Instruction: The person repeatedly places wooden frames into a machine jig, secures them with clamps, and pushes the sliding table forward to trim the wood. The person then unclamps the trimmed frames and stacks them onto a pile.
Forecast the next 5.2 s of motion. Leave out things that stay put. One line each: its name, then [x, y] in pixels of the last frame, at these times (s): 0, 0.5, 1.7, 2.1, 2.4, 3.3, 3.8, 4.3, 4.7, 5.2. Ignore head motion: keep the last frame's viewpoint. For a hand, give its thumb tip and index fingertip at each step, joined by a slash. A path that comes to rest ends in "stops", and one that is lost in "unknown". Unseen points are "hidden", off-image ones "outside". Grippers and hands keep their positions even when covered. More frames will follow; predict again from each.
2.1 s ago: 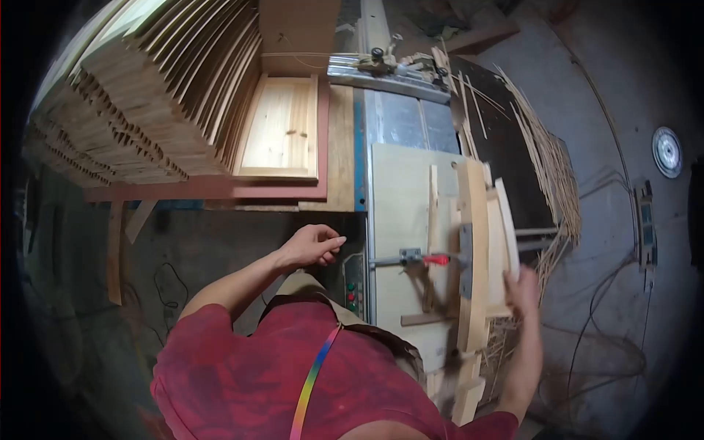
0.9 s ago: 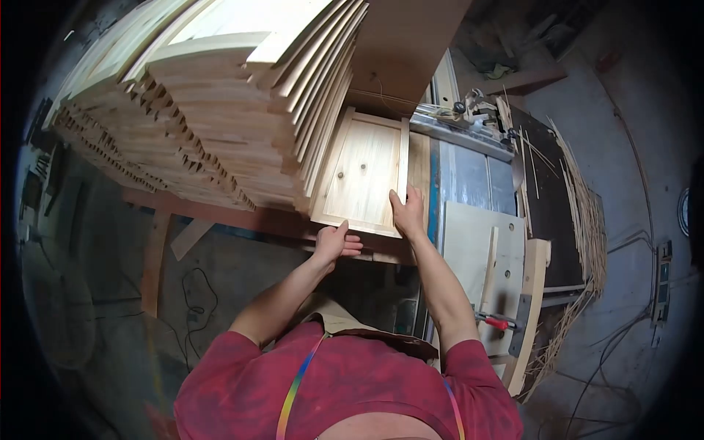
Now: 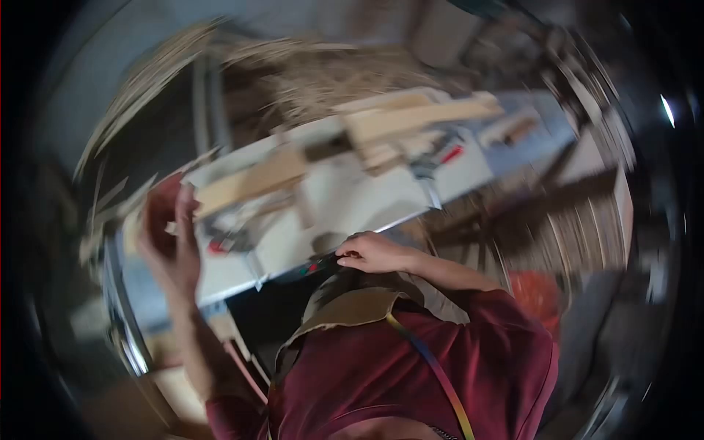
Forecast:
wooden panel frame: [394, 123] [415, 108] [214, 177] [235, 194] [234, 191] [256, 184] stops
wooden panel frame: hidden [633, 201] hidden hidden hidden [631, 209] [521, 64] [379, 90] [385, 132] [389, 129]
red-handled toggle clamp with wooden bar: [435, 157] [435, 157] [435, 157] [435, 157] [435, 157] [435, 157] [434, 150] [434, 142] [432, 131] [434, 153]
left hand: [186, 191]/[186, 179] [374, 101]/[369, 98] [220, 253]/[214, 249] [238, 279]/[233, 279] [253, 244]/[248, 261] [392, 63]/[384, 38] [481, 37]/[481, 48] [353, 78]/[350, 72] [366, 108]/[360, 106] [381, 95]/[378, 108]
right hand: [350, 265]/[350, 257] [508, 182]/[507, 180] [217, 156]/[209, 148] [229, 163]/[222, 159] [227, 160]/[220, 152] [616, 222]/[630, 215] [519, 117]/[520, 99] [467, 150]/[471, 154] [457, 163]/[463, 162] [456, 200]/[461, 200]

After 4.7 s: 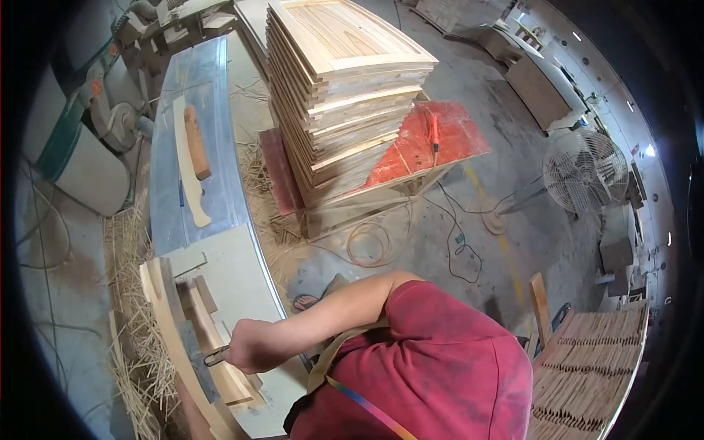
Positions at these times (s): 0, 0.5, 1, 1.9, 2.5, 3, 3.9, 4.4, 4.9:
sliding saw table with jig: [269, 396] [269, 396] [269, 396] [280, 405] [287, 415] [293, 407] [282, 387] [268, 381] [250, 328]
red-handled toggle clamp with wooden bar: [215, 357] [234, 344] [242, 344] [259, 344] stops
left hand: [192, 368]/[190, 368] [173, 349]/[186, 347] [151, 354]/[165, 354] [338, 437]/outside outside/[365, 439] outside [266, 290]/[286, 296] [267, 302]/[285, 297] [263, 297]/[285, 293]
right hand: [253, 362]/[250, 353] [291, 341]/[290, 333] [293, 334]/[290, 323] [211, 270]/[212, 245] [218, 279]/[204, 253] [224, 266]/[202, 257] [230, 248]/[209, 248] [241, 93]/[242, 92] [224, 93]/[222, 90]

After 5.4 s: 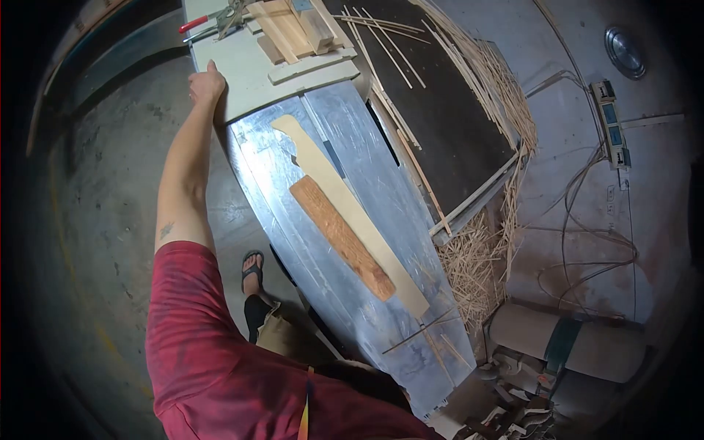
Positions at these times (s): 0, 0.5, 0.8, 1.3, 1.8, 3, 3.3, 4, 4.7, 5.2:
sliding saw table with jig: [242, 60] [250, 59] [254, 51] [314, 84] [243, 2] outside stops
red-handled toggle clamp with wooden bar: [229, 16] [229, 16] [229, 16] [229, 16] [229, 16] [246, 13] stops
left hand: [218, 60]/[196, 80] [220, 62]/[198, 82] [222, 94]/[213, 82] [226, 107]/[224, 102] [236, 82]/[228, 101] outside outside outside outside outside
right hand: [403, 393]/[408, 397] [404, 397]/[407, 403] [404, 401]/[411, 406] [432, 415]/[415, 415] [440, 312]/[449, 316] [234, 6]/[233, 18] [221, 6]/[224, 13] outside outside unknown

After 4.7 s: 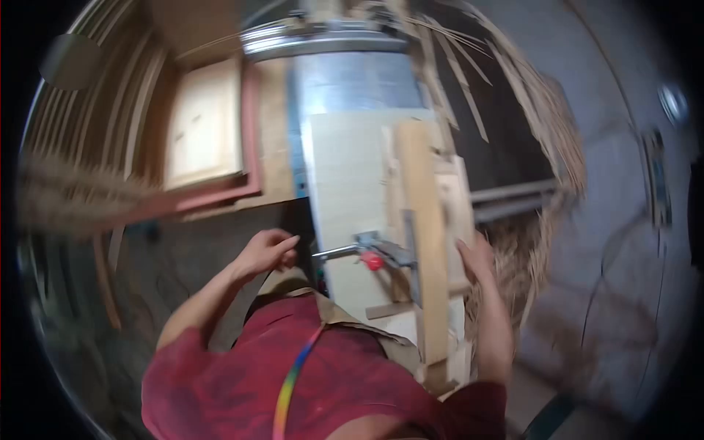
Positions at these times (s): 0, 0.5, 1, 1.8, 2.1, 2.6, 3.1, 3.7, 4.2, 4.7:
wooden panel frame: [449, 231] [644, 251] [209, 143] [198, 119] [207, 118] stops
wooden panel frame: [442, 376] [442, 376] [442, 376] [442, 376] [442, 376] [450, 378] [534, 394] [475, 217] [430, 225] [416, 239]
left hand: [301, 239]/[301, 243] [270, 284]/[275, 281] [200, 215]/[217, 210] [193, 183]/[207, 189] [328, 244]/[342, 249] [483, 368]/[494, 351] [560, 368]/[553, 366] [373, 238]/[371, 227] [371, 267]/[376, 261] [367, 255]/[361, 243]
right hand: [464, 241]/[473, 234] [687, 267]/[698, 235] [254, 143]/[264, 130] [233, 123]/[248, 107] [315, 293]/[327, 284] [367, 436]/[381, 428] outside [513, 232]/[524, 219] [461, 231]/[467, 218] [460, 233]/[466, 220]

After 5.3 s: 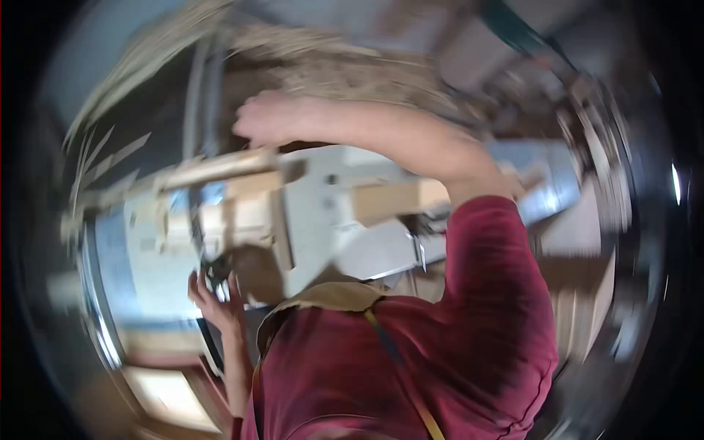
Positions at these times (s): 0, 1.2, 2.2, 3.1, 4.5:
wooden panel frame: hidden [574, 212] [398, 158] [411, 172] [405, 180]
sliding saw table with jig: [324, 220] [324, 220] [324, 220] [324, 220] [317, 235]
red-handled toggle clamp with wooden bar: [215, 267] hidden hidden hidden [221, 288]
red-handled toggle clamp with wooden bar: [427, 233] hidden [437, 219] [420, 213] [421, 234]
left hand: [234, 276]/[208, 270] [497, 86]/[498, 106] [390, 137]/[382, 129] [414, 116]/[405, 123] [242, 295]/[253, 305]
right hand: [265, 143]/[263, 134] [514, 282]/[528, 285] [460, 229]/[467, 234] [426, 265]/[433, 265] [478, 198]/[486, 210]

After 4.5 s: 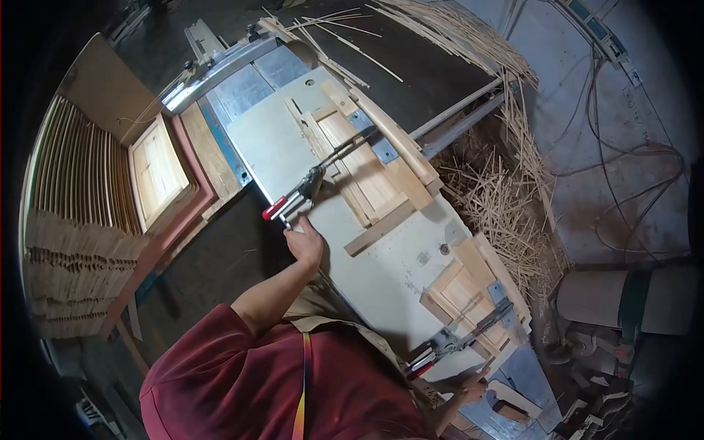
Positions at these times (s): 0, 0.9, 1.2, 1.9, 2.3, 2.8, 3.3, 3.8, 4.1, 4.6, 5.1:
sliding saw table with jig: [396, 258] [406, 289] [425, 325] [453, 350] [487, 389] [486, 386] [496, 385] [520, 395] [534, 405] [398, 257] [398, 257]
left hand: [309, 215]/[300, 230] [358, 323]/[361, 327] [444, 387]/[429, 376] [452, 374]/[435, 377] [453, 374]/[434, 376] [454, 379]/[433, 380] [444, 369]/[422, 371] [424, 353]/[416, 350] [439, 369]/[432, 367] [441, 377]/[429, 374] [313, 206]/[294, 201]
right hand: [496, 371]/[487, 384] [497, 369]/[486, 373] [498, 372]/[485, 369] outside [519, 431]/[517, 432] [519, 424]/[517, 426] [518, 427]/[518, 429] [527, 434]/[519, 436] [534, 437]/[525, 438] [544, 417]/[543, 415] [456, 365]/[450, 361]

